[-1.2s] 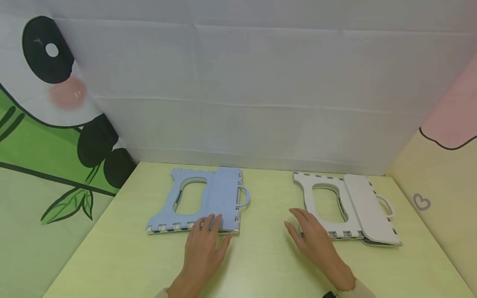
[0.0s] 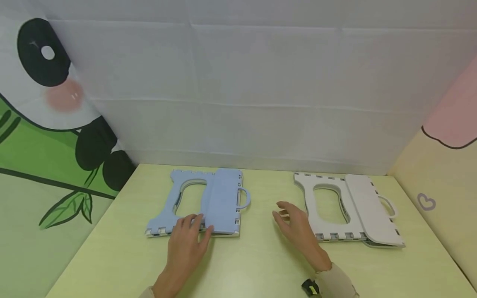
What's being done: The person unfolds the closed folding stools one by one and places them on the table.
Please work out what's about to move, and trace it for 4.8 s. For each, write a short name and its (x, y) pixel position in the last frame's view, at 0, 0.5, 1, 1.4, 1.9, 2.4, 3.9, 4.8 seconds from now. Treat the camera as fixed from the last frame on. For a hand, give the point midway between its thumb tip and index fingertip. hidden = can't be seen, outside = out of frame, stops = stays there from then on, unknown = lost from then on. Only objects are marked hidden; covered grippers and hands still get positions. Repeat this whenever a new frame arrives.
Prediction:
left hand: (201, 221) (195, 220) (191, 221) (187, 220) (186, 221) (187, 223) (190, 223) (195, 223)
right hand: (268, 208) (264, 206) (260, 203) (256, 201) (249, 200) (242, 199) (240, 198) (245, 194)

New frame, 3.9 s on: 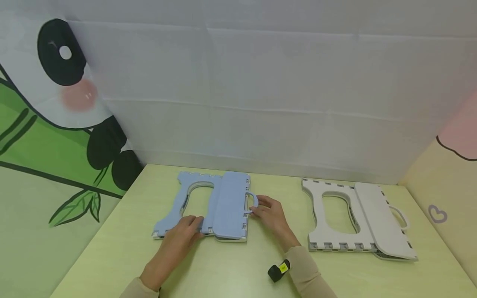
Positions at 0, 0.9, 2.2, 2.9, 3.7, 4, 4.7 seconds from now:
blue and white folding stool: (213, 205) (218, 204) (227, 200) (230, 198) (234, 194) (237, 193) (239, 189)
left hand: (197, 226) (202, 226) (212, 225) (214, 225) (219, 223) (221, 222) (225, 220)
right hand: (247, 202) (252, 199) (262, 190) (264, 183) (266, 174) (267, 171) (266, 164)

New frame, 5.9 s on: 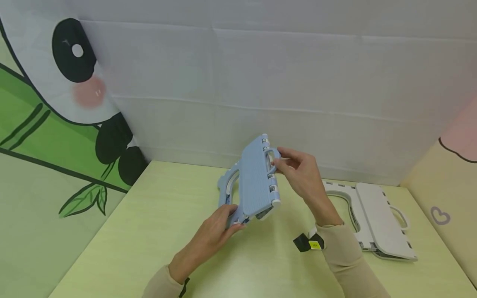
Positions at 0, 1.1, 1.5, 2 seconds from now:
right hand: (269, 156) (265, 151) (260, 149) (258, 147)

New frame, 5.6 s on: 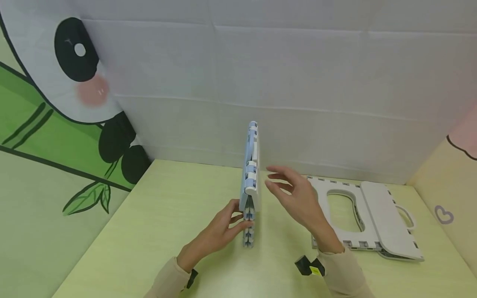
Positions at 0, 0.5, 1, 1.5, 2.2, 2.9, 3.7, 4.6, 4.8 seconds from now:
right hand: (260, 176) (266, 184) (265, 190) (263, 196) (258, 205) (252, 212) (250, 216) stops

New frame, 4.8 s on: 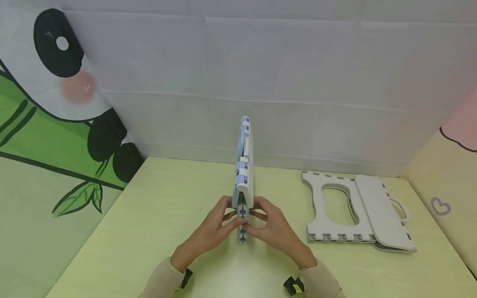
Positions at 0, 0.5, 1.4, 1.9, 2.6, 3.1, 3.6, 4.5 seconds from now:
left hand: (237, 210) (237, 210) (231, 210) (231, 211) (229, 210) (226, 210) (225, 211) (220, 210)

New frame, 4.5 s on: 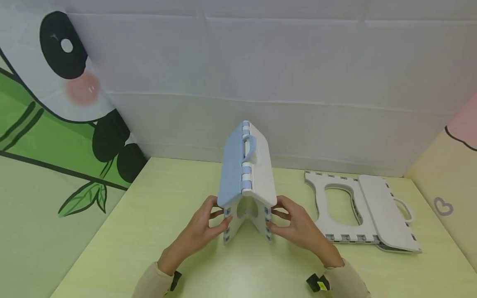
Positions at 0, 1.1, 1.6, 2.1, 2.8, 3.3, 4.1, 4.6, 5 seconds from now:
left hand: (222, 211) (219, 210) (219, 209) (218, 209) (218, 209) (219, 209) (213, 207) (206, 199) (205, 194)
right hand: (260, 213) (263, 213) (265, 213) (266, 212) (266, 212) (265, 212) (270, 208) (277, 199) (279, 193)

